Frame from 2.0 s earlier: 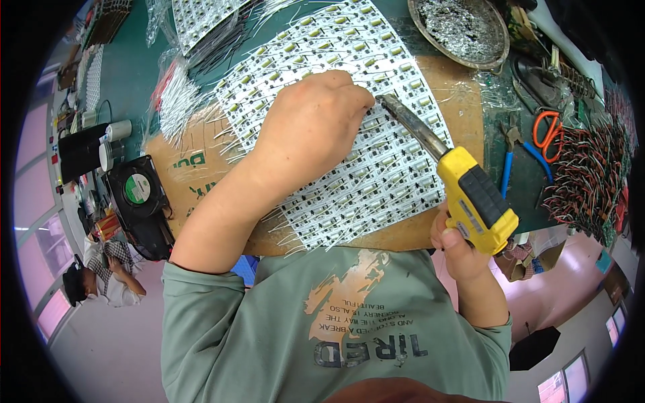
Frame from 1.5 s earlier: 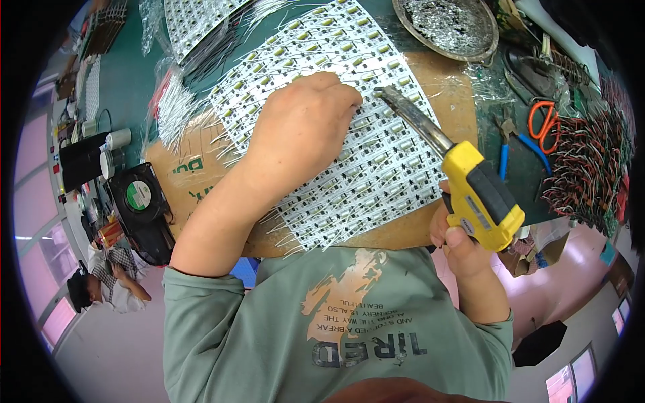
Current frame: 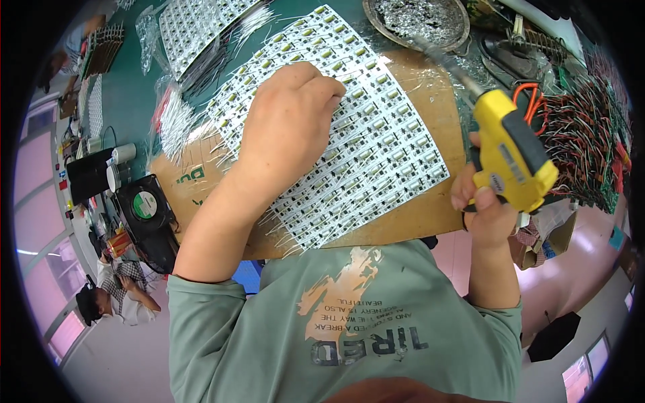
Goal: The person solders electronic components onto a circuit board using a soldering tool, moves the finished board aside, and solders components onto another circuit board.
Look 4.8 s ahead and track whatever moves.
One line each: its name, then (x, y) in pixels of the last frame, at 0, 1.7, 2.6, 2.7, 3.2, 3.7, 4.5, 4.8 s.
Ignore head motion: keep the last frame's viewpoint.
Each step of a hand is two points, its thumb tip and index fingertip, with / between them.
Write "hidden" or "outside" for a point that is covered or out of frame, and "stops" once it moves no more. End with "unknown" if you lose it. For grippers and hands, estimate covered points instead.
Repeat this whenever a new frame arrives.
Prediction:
yellow soldering gun: (502, 129) (461, 150) (460, 152) (459, 152) (461, 152) (457, 152) (472, 159) (468, 172)
right hand: (479, 190)/(477, 136) (447, 200)/(450, 159) (445, 209)/(450, 172) (446, 206)/(450, 171) (445, 208)/(451, 168) (441, 208)/(447, 170) (445, 219)/(451, 191) (441, 231)/(449, 209)

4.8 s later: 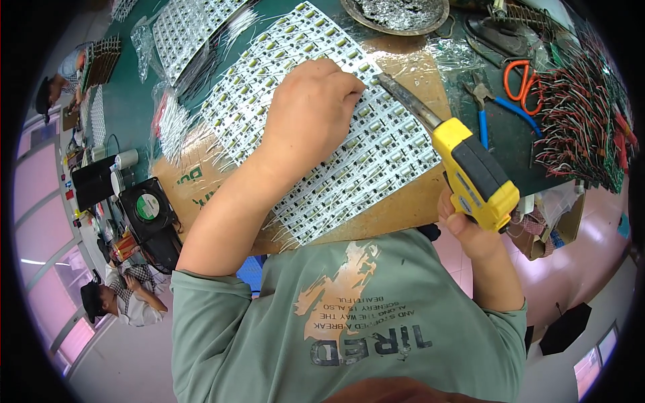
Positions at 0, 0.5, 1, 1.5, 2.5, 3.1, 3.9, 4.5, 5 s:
yellow soldering gun: (463, 156) (458, 151) (461, 151) (463, 150) (470, 145) (472, 145) (521, 101) (494, 119) (494, 118)
left hand: (352, 94)/(353, 88) (345, 97)/(348, 89) (351, 93)/(351, 76) (351, 88)/(357, 72) (350, 88)/(351, 73) (349, 89)/(349, 74) (350, 84)/(344, 66) (238, 24)/(235, 26) (241, 27)/(233, 23)
right hand: (439, 220)/(445, 196) (437, 209)/(444, 183) (441, 208)/(447, 180) (444, 207)/(449, 178) (457, 201)/(448, 159) (457, 200)/(451, 155) (493, 146)/(496, 103) (469, 168)/(466, 122) (469, 168)/(468, 121)

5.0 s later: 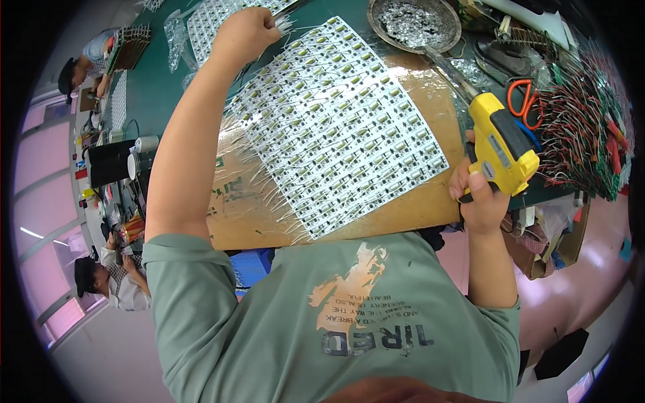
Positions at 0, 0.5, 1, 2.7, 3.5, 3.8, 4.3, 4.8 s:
yellow soldering gun: (495, 129) (496, 129) (487, 121) (466, 160) (464, 159) (470, 159) (485, 175) (474, 173)
small bunch of white wires: (282, 24) (282, 27) (416, 142) hidden hidden hidden hidden hidden
left hand: (273, 32)/(266, 29) (273, 35)/(266, 32) (407, 147)/(402, 146) (373, 115)/(375, 111) (373, 115)/(374, 113) (371, 116)/(377, 107) (373, 120)/(382, 113) (378, 121)/(383, 117)
right hand: (472, 171)/(473, 132) (471, 169)/(471, 132) (476, 179)/(460, 133) (451, 212)/(458, 182) (451, 209)/(456, 178) (457, 210)/(460, 184) (470, 223)/(467, 179) (462, 218)/(462, 188)

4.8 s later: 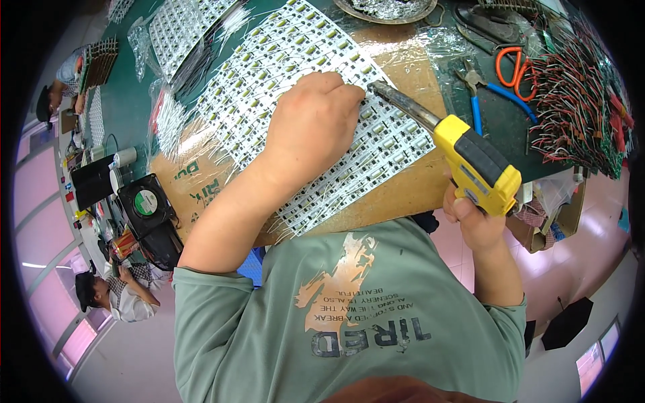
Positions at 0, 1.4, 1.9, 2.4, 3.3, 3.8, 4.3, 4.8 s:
yellow soldering gun: (465, 151) (469, 157) (470, 154) (466, 155) (491, 172) (479, 183) (471, 175) (476, 174)
left hand: (352, 103)/(357, 97) (353, 100)/(356, 94) (352, 103)/(357, 96) (354, 105)/(360, 98) (354, 108)/(361, 100) (363, 121)/(371, 113) unknown
right hand: (454, 202)/(452, 167) (456, 211)/(455, 164) (458, 208)/(454, 168) (454, 205)/(453, 174) (469, 231)/(459, 171) (460, 230)/(455, 212) (455, 222)/(455, 183) (457, 222)/(454, 186)

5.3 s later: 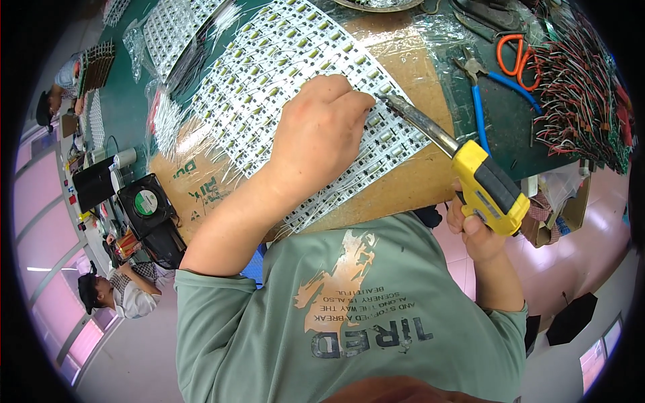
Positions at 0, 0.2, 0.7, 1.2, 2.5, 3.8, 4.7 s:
yellow soldering gun: (480, 174) (479, 173) (474, 171) (488, 179) (477, 184) (482, 180) (504, 52)
right hand: (464, 224)/(457, 178) (462, 220)/(458, 177) (459, 216)/(457, 180) (467, 227)/(463, 200) (457, 226)/(457, 201) (463, 227)/(464, 194) (484, 93)/(474, 58)

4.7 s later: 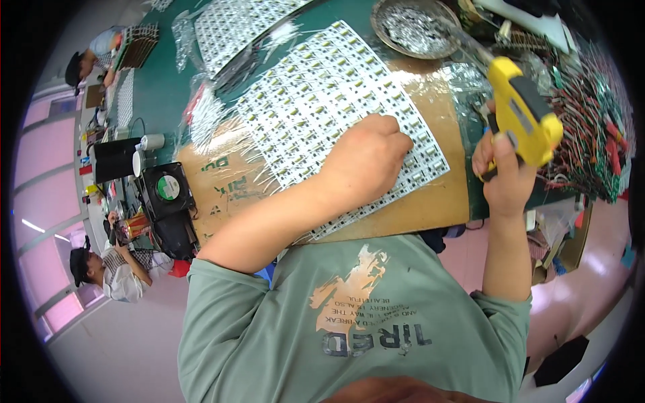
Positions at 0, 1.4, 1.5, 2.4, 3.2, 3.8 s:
yellow soldering gun: (514, 99) (503, 140) (503, 141) (471, 143) (483, 227) (485, 222)
small bunch of white wires: hidden (280, 29) (282, 31) (443, 204) hidden hidden
left hand: (402, 154)/(405, 150) (271, 34)/(267, 28) (270, 35)/(269, 28) (434, 205)/(443, 194) (392, 160)/(405, 151) (396, 158)/(407, 150)
right hand: (494, 132)/(490, 103) (479, 177)/(480, 140) (479, 180)/(479, 140) (444, 208)/(451, 185) (457, 266)/(459, 254) (464, 259)/(461, 234)

